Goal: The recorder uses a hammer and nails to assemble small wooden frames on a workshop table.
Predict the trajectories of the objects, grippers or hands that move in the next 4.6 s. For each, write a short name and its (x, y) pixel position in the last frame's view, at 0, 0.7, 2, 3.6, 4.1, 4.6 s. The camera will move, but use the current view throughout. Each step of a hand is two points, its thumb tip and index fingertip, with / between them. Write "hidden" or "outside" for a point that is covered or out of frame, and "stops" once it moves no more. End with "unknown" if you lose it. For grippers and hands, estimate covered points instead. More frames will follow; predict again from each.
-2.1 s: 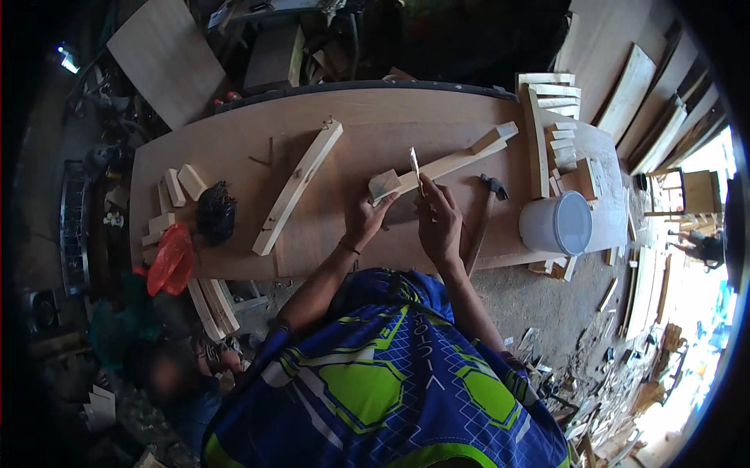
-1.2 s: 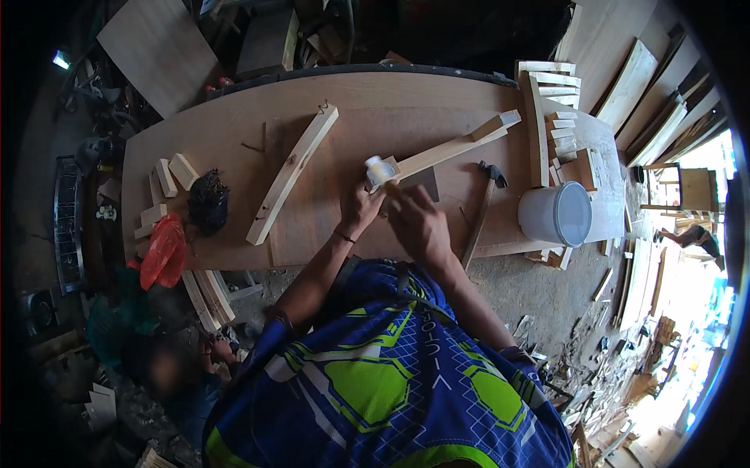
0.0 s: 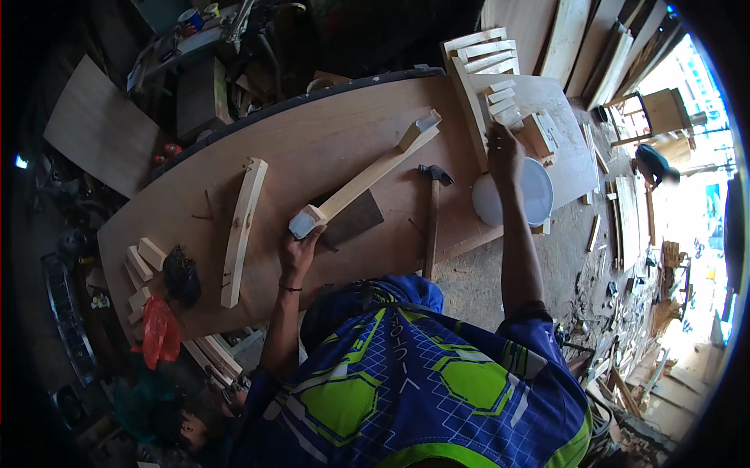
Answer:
wooden rail with two cross blocks: (366, 179) (364, 186) (356, 185) (391, 172) (377, 180) (376, 183)
curved wooden rail with nails: (241, 232) (241, 232) (246, 199) (447, 142) (408, 146) (404, 146)
thin wooden glue stick: (493, 125) (444, 137) (505, 163) (511, 208) stops
left hand: (321, 228)/(310, 219) (310, 227)/(297, 214) (244, 224)/(227, 216) (338, 199)/(325, 184) stops
right hand: (492, 135)/(490, 128) (458, 157)/(453, 136) (504, 171)/(493, 172) (433, 148)/(410, 105) (376, 174)/(340, 162) (373, 174)/(339, 163)

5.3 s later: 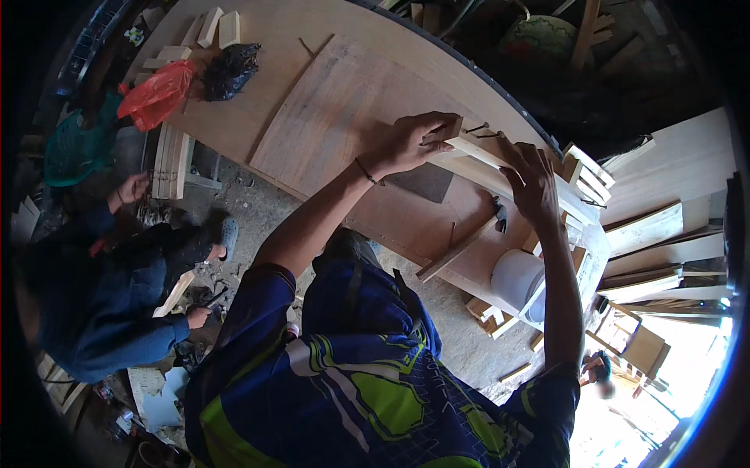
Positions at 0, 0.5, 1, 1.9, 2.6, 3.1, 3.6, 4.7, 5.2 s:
wooden rail with two cross blocks: (480, 174) (485, 177) (493, 179) (479, 172) (491, 175) (478, 173) (497, 184) stops
curved wooden rail with nails: (521, 170) (525, 170) (528, 172) (520, 167) (526, 163) (527, 173) (529, 172) (540, 154) (538, 153)
claw hammer with wooden handle: (466, 241) (466, 241) (480, 249) (503, 204) (551, 229) (488, 203) (471, 204) (501, 198) (502, 190)
left hand: (448, 147)/(454, 117) (445, 145)/(450, 120) (433, 140)/(440, 117) (454, 149)/(458, 127) (448, 143)/(449, 123) (446, 151)/(450, 130) (450, 146)/(454, 125) (491, 128)/(477, 110) (480, 122)/(470, 103)
right hand: (505, 170)/(499, 135) (476, 222)/(506, 208) (474, 251)/(468, 257) (487, 239)/(498, 242) (524, 269)/(532, 259) (479, 242)/(483, 245) (472, 251)/(473, 255) (499, 211)/(506, 204) (496, 211)/(505, 205)

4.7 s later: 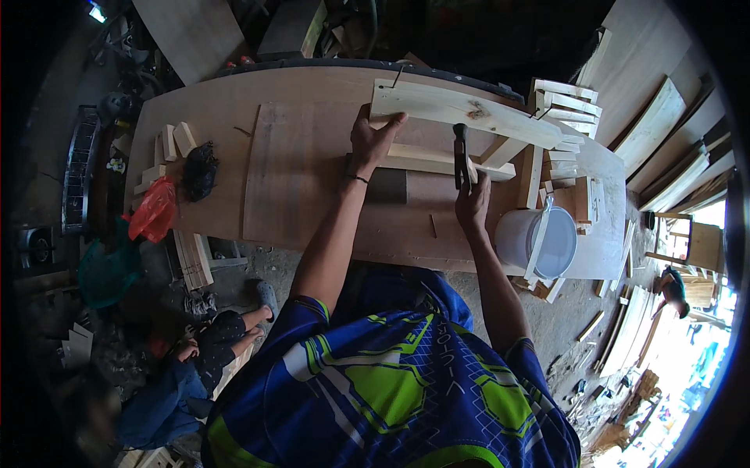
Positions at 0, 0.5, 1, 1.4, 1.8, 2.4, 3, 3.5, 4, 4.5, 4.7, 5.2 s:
wooden rail with two cross blocks: (436, 163) (441, 162) (441, 154) (443, 155) (443, 153) (427, 145) (406, 136) (400, 169) (406, 165) (401, 162) (394, 165) (386, 169)
curved wooden rail with nails: (466, 111) (466, 112) (461, 128) (464, 128) (459, 128) (464, 140) (375, 90) (414, 129) (413, 125) stops
claw hammer with wooden handle: (464, 170) (456, 163) (621, 329) (531, 207) (429, 194) (453, 216) (436, 208) (436, 208) (453, 214) (498, 214) (434, 188) (423, 207)
left hand: (403, 117)/(387, 107) (392, 117)/(377, 105) (391, 160)/(377, 146) (393, 162)/(378, 147) (389, 164)/(376, 152) (386, 180)/(379, 164) (305, 155)/(251, 123) (340, 178)/(332, 153) (339, 171)/(334, 151) stops
right hand: (468, 184)/(471, 173) (459, 186)/(465, 176) (613, 338)/(620, 299) (516, 252)/(526, 240) (460, 261)/(469, 253) (481, 187)/(481, 187) (431, 115)/(426, 84) (451, 156)/(471, 133) (445, 214)/(454, 214) (453, 236)/(462, 211) (441, 214)/(451, 214) (427, 222)/(443, 220)

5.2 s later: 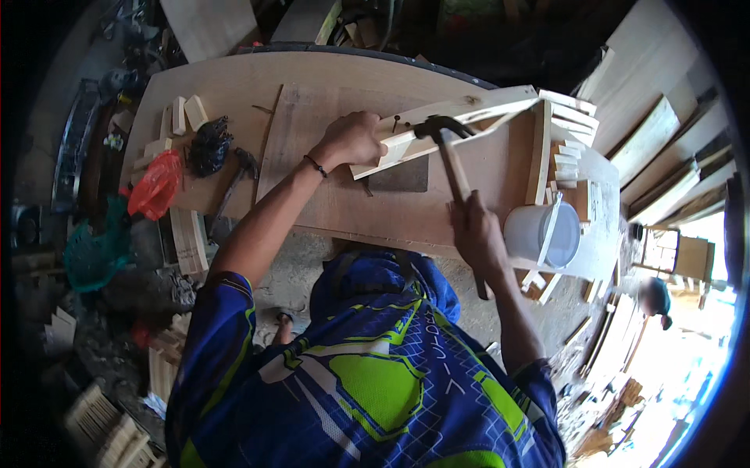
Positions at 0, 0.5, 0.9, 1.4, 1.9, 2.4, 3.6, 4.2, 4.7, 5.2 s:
wooden rail with two cross blocks: (420, 152) (423, 148) (421, 147) (415, 152) (426, 149) (437, 146) (427, 147) (427, 147) (437, 151) (469, 138)
curved wooden rail with nails: (445, 113) (448, 113) (456, 165) (465, 181) (449, 127) (447, 114) (443, 116) (443, 116) (457, 110) (460, 111)
claw hammer with wooden handle: (457, 187) (521, 224) (512, 77) (403, 112) (424, 73) (442, 172) (676, 279) (493, 104) (399, 89) (394, 94)
left hand: (377, 150)/(369, 132) (379, 149)/(373, 133) (396, 193)/(397, 173) (400, 218)/(402, 192) (383, 167)/(375, 150) (379, 151)/(373, 135) (364, 97)/(345, 72) (370, 99)/(339, 72) (443, 218)/(453, 212) (447, 219)/(456, 211)
right hand: (459, 202)/(472, 202) (491, 236)/(500, 228) (508, 105)/(507, 92) (425, 121)/(404, 112) (445, 96)/(445, 88) (453, 200)/(463, 172) (497, 216)/(508, 205) (471, 127)/(488, 127) (408, 113)/(415, 101) (408, 122)/(412, 111)

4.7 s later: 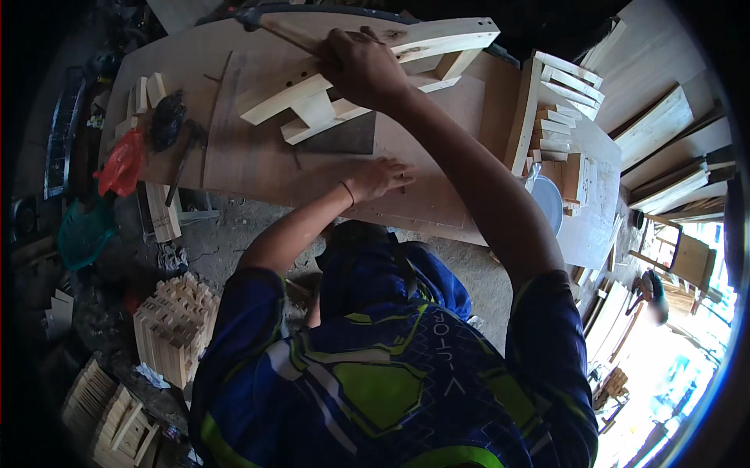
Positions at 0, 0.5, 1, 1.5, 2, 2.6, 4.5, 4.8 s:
wooden rail with two cross blocks: (357, 108) (403, 90) (329, 110) (247, 140) stops
curved wooden rail with nails: (381, 56) (384, 58) (366, 60) (227, 126) stops
claw hammer with wooden handle: (299, 41) (294, 47) (309, 37) (365, 109) (639, 423) (379, 135) (404, 114) (410, 126)
long nail used as a punch: (403, 186) (409, 180) (282, 88) (282, 89) (289, 87) (300, 78) (190, 111) (339, 71)
left hand: (395, 185)/(408, 177) (390, 186)/(403, 177) (261, 90)/(261, 82) (270, 91)/(269, 86) (269, 94)/(267, 89) (282, 77)/(279, 76) (183, 127)/(187, 124) (323, 68)/(322, 64)
right hand: (318, 66)/(330, 51) (316, 77)/(323, 64) (326, 67)/(339, 61) (345, 154)/(359, 115) (484, 319)/(493, 224) (365, 157)/(381, 164) (397, 139)/(414, 141) (402, 156)/(419, 162)

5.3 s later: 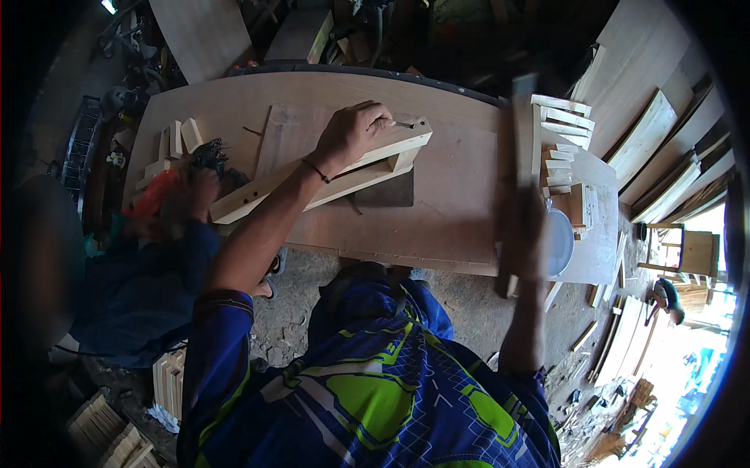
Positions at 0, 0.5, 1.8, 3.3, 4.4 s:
wooden rail with two cross blocks: (346, 186) (346, 186) (346, 186) (421, 278) (552, 356)
curved wooden rail with nails: (316, 167) (316, 167) (316, 167) (378, 312) (562, 377)
claw hammer with wooden handle: (521, 175) (462, 181) (464, 202) (455, 162) (455, 162)
left hand: (391, 122)/(385, 120) (388, 128)/(383, 126) (406, 131)/(401, 128) (427, 292)/(431, 247) (541, 346)/(539, 330)
right hand: (518, 198)/(516, 200) (484, 211)/(495, 209) (470, 224)/(478, 228) (397, 330)/(399, 314) (547, 384)/(550, 384)

